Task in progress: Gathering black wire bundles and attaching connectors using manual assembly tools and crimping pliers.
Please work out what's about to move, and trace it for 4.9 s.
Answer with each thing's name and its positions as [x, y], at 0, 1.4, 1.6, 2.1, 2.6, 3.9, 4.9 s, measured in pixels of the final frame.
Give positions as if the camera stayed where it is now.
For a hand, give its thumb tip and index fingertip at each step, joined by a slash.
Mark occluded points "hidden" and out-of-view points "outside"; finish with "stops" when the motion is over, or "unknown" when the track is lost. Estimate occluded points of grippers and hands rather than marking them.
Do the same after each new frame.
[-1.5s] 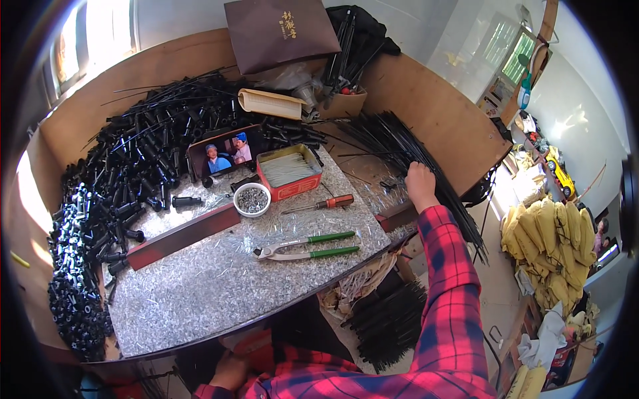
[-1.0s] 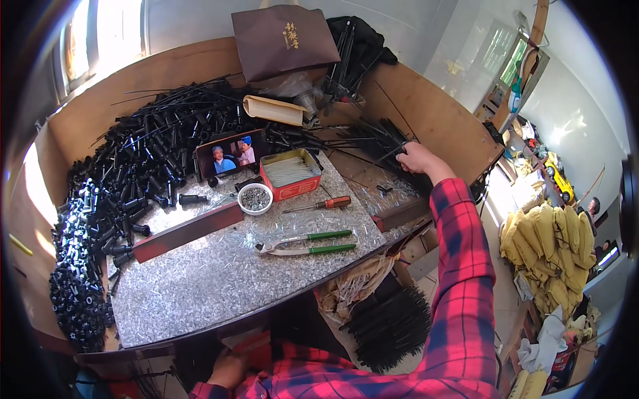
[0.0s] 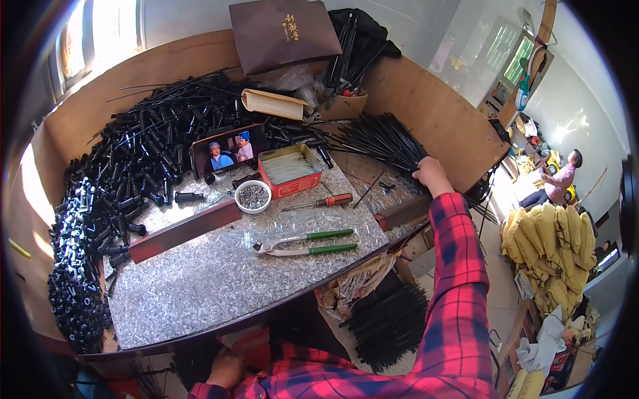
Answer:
bundle of black umbrella ribs: [414, 165] [158, 212] [95, 248] [98, 268] [162, 266] [196, 277] [200, 288]
left hand: [247, 366]/[246, 350] [218, 267]/[121, 220] [147, 251]/[106, 227] [92, 239]/[97, 232] [171, 271]/[172, 251] [223, 325]/[215, 286] [213, 324]/[212, 287]
right hand: [414, 178]/[420, 170] [238, 190]/[241, 174] [187, 258]/[176, 240] [235, 361]/[218, 330] [245, 349]/[253, 351] [286, 169]/[284, 163] [237, 188]/[222, 184]

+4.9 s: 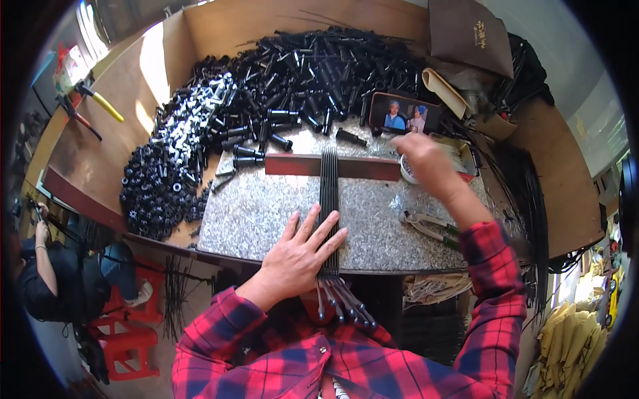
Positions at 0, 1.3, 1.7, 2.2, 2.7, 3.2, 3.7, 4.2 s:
bundle of black umbrella ribs: [329, 224] [327, 213] [327, 212] [327, 211] [330, 212] [332, 210] stops
right hand: [409, 151]/[398, 140] [368, 161]/[351, 149] [366, 161]/[350, 149] [365, 160]/[347, 148] [377, 159]/[371, 156] [367, 158]/[350, 150] [377, 143]/[371, 135] [460, 165]/[461, 160]

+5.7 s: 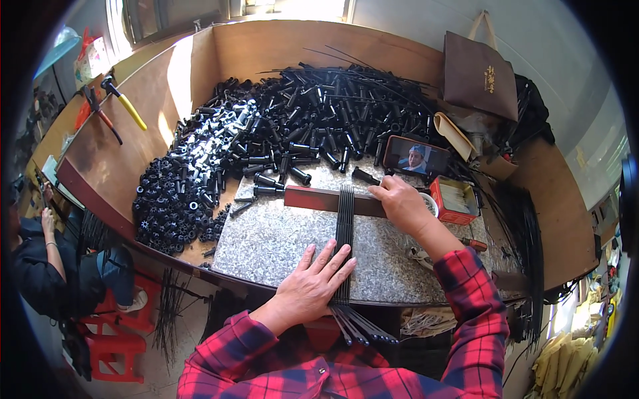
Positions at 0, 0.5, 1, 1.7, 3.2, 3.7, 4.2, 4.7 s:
bundle of black umbrella ribs: [343, 245] [342, 246] [342, 247] hidden [341, 245] [344, 258] [354, 298] [376, 301]
thin silver wire: [359, 187] [361, 189] [360, 188] [355, 188] [346, 189] [346, 189] hidden hidden
right hand: [385, 198]/[374, 189] [383, 198]/[377, 193] [382, 198]/[376, 192] [379, 197]/[369, 189] [458, 204]/[459, 199] [470, 198]/[473, 194] [455, 306]/[442, 295] [429, 324]/[418, 302]

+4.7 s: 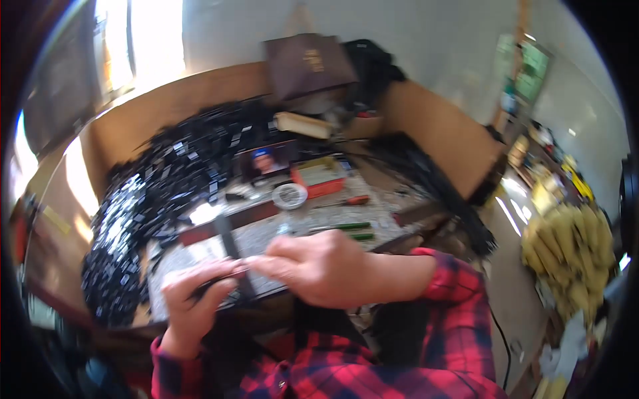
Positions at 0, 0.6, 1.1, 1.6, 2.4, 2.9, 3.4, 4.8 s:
bundle of black umbrella ribs: [238, 274] [243, 275] [233, 276] [223, 278] [221, 277] [245, 234] [202, 275] [258, 267]
thin silver wire: hidden hidden hidden [246, 269] [212, 301] [239, 305] [262, 308] hidden
left hand: [230, 282]/[232, 268] [215, 279]/[218, 268] [219, 281]/[217, 271] [253, 293]/[250, 270] [272, 319]/[259, 273] [264, 287]/[245, 255] [193, 253]/[196, 255] [262, 331]/[262, 323]
right hand: [287, 274]/[257, 259] [274, 278]/[250, 257] [272, 284]/[242, 259] [283, 269]/[258, 260] [236, 305]/[213, 287] [202, 139]/[201, 134] [228, 174]/[227, 154] [255, 306]/[257, 304]

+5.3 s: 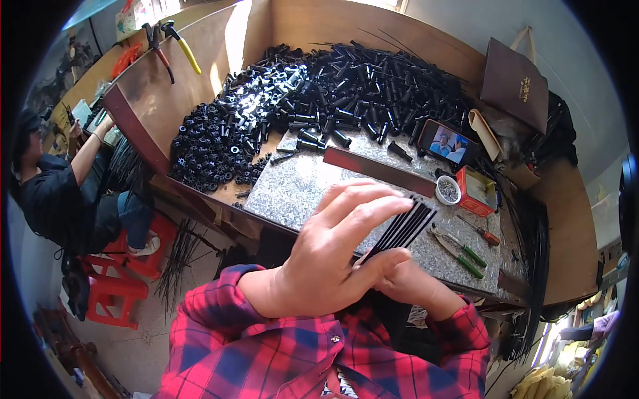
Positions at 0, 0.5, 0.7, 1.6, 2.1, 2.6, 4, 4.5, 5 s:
bundle of black umbrella ribs: [396, 234] hidden hidden [367, 262] [364, 269] [360, 268] [353, 269] stops
left hand: [394, 249]/[402, 202] [424, 249]/[440, 232] [429, 283]/[455, 250] [355, 214]/[358, 216] [330, 197]/[331, 189] [246, 142]/[245, 141] [343, 204]/[357, 188] stops
right hand: [360, 273]/[362, 269] [363, 284]/[353, 270] [373, 263]/[358, 260] [363, 243]/[359, 232] [364, 243]/[360, 249] [364, 242]/[359, 252] [353, 242]/[349, 252] stops

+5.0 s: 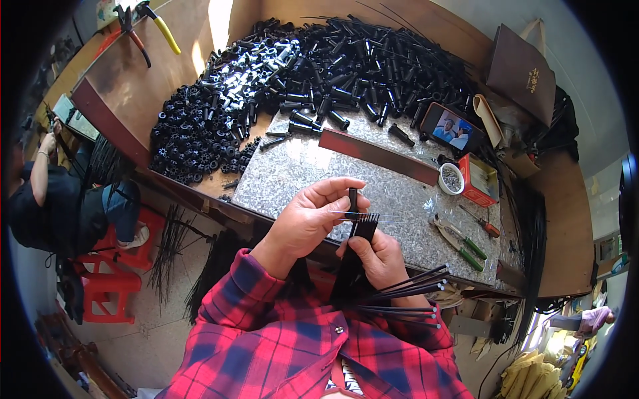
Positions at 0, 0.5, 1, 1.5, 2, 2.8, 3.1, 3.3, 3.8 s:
bundle of black umbrella ribs: [352, 265] [351, 265] [350, 265] [330, 268] [343, 272] [348, 271] stops
thin silver wire: [355, 213] [351, 213] [350, 213] [342, 215] [351, 220] [351, 219] [352, 216] [354, 219] [358, 220]
thin silver wire: [382, 220] [380, 221] [378, 222] [361, 228] [369, 225] [359, 224] stops
black plastic connector: [352, 202] [352, 204] [350, 206] [328, 203] [343, 211] [341, 209] [339, 208] [341, 210] [347, 213]
left hand: [346, 199]/[361, 182] [345, 201]/[359, 184] [341, 226]/[350, 205] [330, 224]/[331, 202] [339, 227]/[346, 208] [331, 222]/[349, 212] [328, 221]/[345, 212] [328, 223]/[348, 214] [335, 223]/[356, 217]
right hand: [352, 238]/[347, 248] [350, 237]/[345, 246] [348, 239]/[343, 244] [337, 245]/[338, 239] [345, 249]/[346, 246] [344, 246]/[341, 243] [344, 244]/[342, 241] [344, 246]/[341, 239] [344, 250]/[335, 246]

